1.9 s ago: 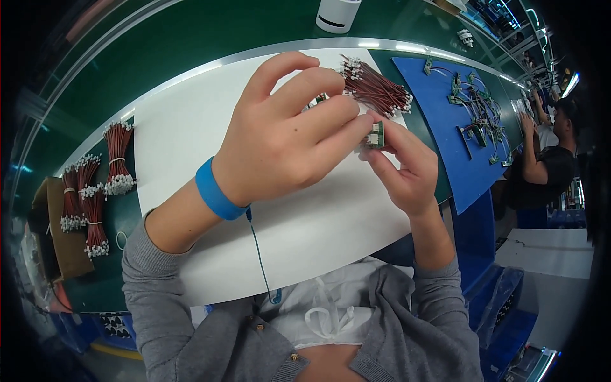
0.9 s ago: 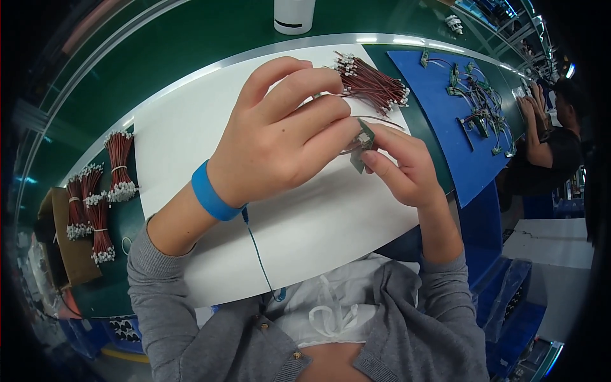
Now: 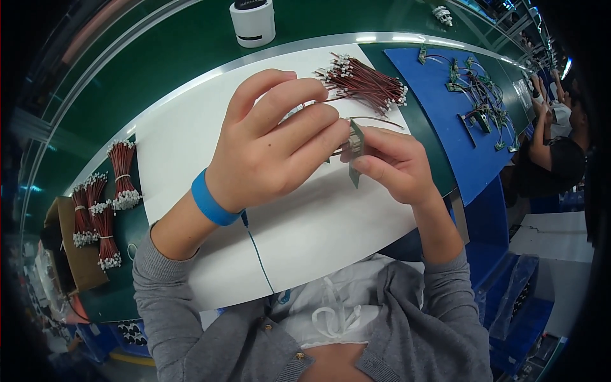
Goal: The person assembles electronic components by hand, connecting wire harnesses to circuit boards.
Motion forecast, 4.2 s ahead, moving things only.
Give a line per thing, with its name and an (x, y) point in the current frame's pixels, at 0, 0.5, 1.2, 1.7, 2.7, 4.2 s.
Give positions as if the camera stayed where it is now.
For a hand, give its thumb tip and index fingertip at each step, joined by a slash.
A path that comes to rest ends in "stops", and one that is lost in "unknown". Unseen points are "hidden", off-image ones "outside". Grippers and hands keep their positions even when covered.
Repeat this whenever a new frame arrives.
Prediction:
white plastic motor assembly: (294, 113) (294, 113) (294, 113) (218, 66) outside outside
white plastic motor assembly: (442, 15) (442, 15) (442, 15) (442, 15) (442, 15) outside
wired pair of green circuit boards: (355, 151) (351, 150) (308, 139) (271, 96) (177, 7) (177, 7)
left hand: (321, 137)/(334, 125) (321, 138)/(336, 122) (239, 69)/(266, 70) (216, 68)/(235, 66) (189, 57)/(203, 28) (243, 43)/(260, 23)
right hand: (354, 166)/(342, 126) (350, 161)/(338, 126) (308, 143)/(269, 45) (225, 66)/(204, 38) outside outside

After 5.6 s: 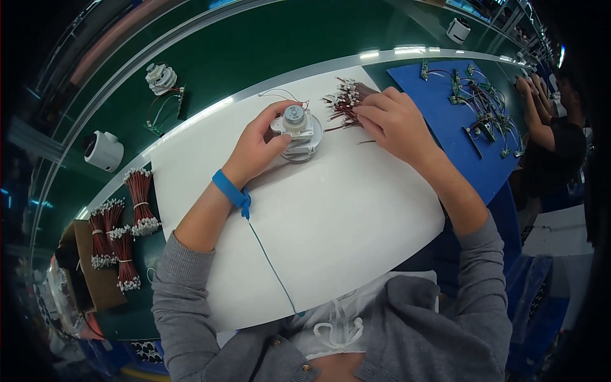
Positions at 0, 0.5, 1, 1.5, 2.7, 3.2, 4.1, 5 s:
white plastic motor assembly: (298, 133) (306, 136) (311, 134) (304, 135) (301, 135) (299, 133) (293, 132) (293, 132)
red and black wire with white connectors: hidden hidden (361, 161) (352, 163) (356, 152) (346, 159) (371, 152) (384, 167)
left hand: (286, 139)/(297, 107) (305, 150)/(307, 106) (316, 142)/(320, 106) (310, 148)/(311, 110) (304, 147)/(307, 111) (298, 148)/(301, 114) (359, 174)/(370, 167) (374, 168)/(383, 162)
right hand: (365, 119)/(360, 112) (379, 85)/(369, 79) (341, 143)/(335, 160) (334, 139)/(325, 154) (324, 136)/(323, 152) (316, 140)/(317, 154) (484, 137)/(484, 140) (486, 103)/(488, 99)

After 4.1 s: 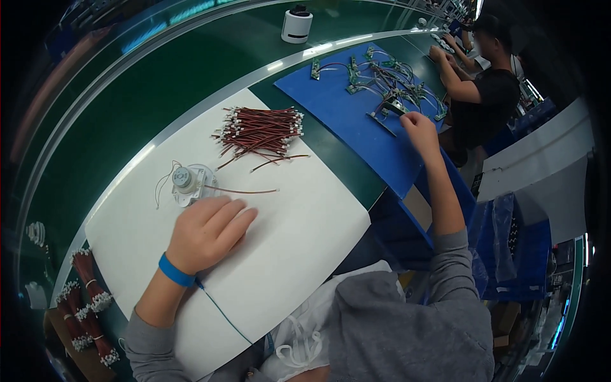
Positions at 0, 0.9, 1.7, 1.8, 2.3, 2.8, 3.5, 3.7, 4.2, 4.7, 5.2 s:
wired pair of green circuit boards: hidden (392, 85) (349, 97) (331, 149) (301, 208) (290, 216) (171, 236) (163, 243) (166, 244) (173, 247) (171, 249)
red and black wire with white connectors: (242, 191) (268, 201) (259, 218) (259, 227) (246, 239) (210, 239) hidden hidden hidden hidden hidden
left hand: (235, 221)/(242, 210) (256, 206)/(264, 195) (248, 221)/(255, 213) (247, 230)/(254, 223) (240, 241)/(245, 238) (221, 244)/(220, 243) (159, 263)/(167, 257) (156, 265)/(161, 260) (152, 269)/(158, 265) (157, 273)/(163, 266) (160, 273)/(167, 264)
right hand: (401, 117)/(402, 120) (395, 79)/(397, 74) (381, 76)/(374, 68) (355, 116)/(347, 106) (333, 191)/(326, 164) (313, 215)/(303, 174) (180, 266)/(161, 236) (171, 266)/(154, 239) (175, 264)/(157, 241) (182, 265)/(166, 243) (184, 265)/(163, 247)

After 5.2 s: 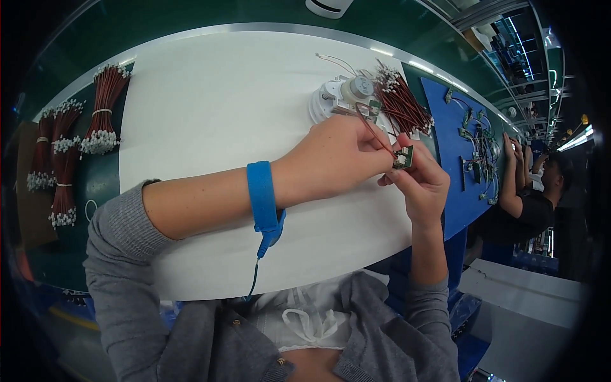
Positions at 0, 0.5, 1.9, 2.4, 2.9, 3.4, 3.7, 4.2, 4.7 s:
wired pair of green circuit boards: (394, 146) (394, 144) (423, 173) (420, 172) (424, 176) (444, 185) (444, 185) (441, 191) (442, 190)
left hand: (385, 159)/(382, 156) (388, 159)/(386, 160) (376, 63)/(370, 53) (369, 60)/(361, 53) (438, 56)/(439, 43) (449, 175)/(486, 178) (452, 183)/(473, 181) (447, 190)/(464, 189) (445, 182)/(461, 184)
right hand: (387, 174)/(399, 136) (385, 175)/(397, 137) (435, 204)/(447, 172) (432, 206)/(444, 173) (436, 207)/(448, 174) (442, 207)/(461, 175) (443, 207)/(461, 172) (439, 207)/(460, 178) (436, 210)/(460, 176)

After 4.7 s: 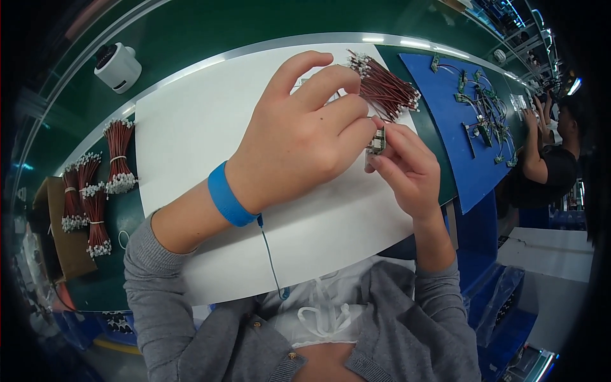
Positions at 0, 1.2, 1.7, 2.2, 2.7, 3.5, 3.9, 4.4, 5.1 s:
white plastic motor assembly: (309, 100) (309, 100) (302, 99) outside outside (120, 26) stops
wired pair of green circuit boards: (376, 141) (362, 138) (362, 138) (250, 93) outside (148, 27) stops
left hand: (346, 129)/(355, 124) (283, 54)/(300, 49) (233, 36)/(262, 34) (172, 34)/(202, 31) (139, 67)/(136, 79) (122, 121)/(127, 117) (162, 124)/(158, 114) (267, 95)/(279, 54) (269, 109)/(282, 63)
right hand: (368, 162)/(372, 119) (405, 155)/(421, 92) (295, 97)/(284, 64) outside unknown

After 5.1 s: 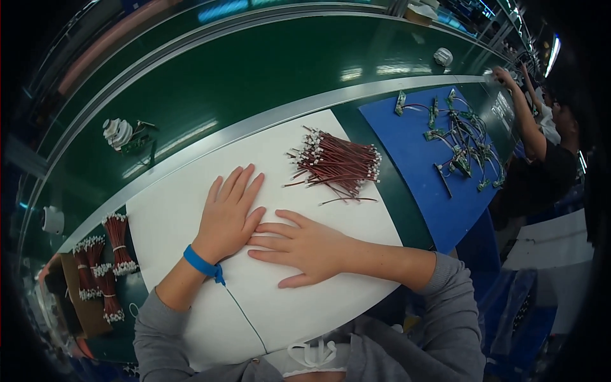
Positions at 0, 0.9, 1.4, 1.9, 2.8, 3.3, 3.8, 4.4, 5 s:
left hand: (259, 210)/(261, 176) (247, 209)/(242, 190) (235, 213)/(230, 234) (231, 220)/(224, 242) (206, 252)/(192, 273) (191, 255)/(180, 267) (254, 269)/(234, 277) (245, 263)/(230, 267) (220, 202)/(210, 215)
right hand: (279, 282)/(253, 249) (238, 362)/(246, 348) (267, 375)/(269, 361) outside/(269, 374) outside outside outside outside outside/(227, 371)

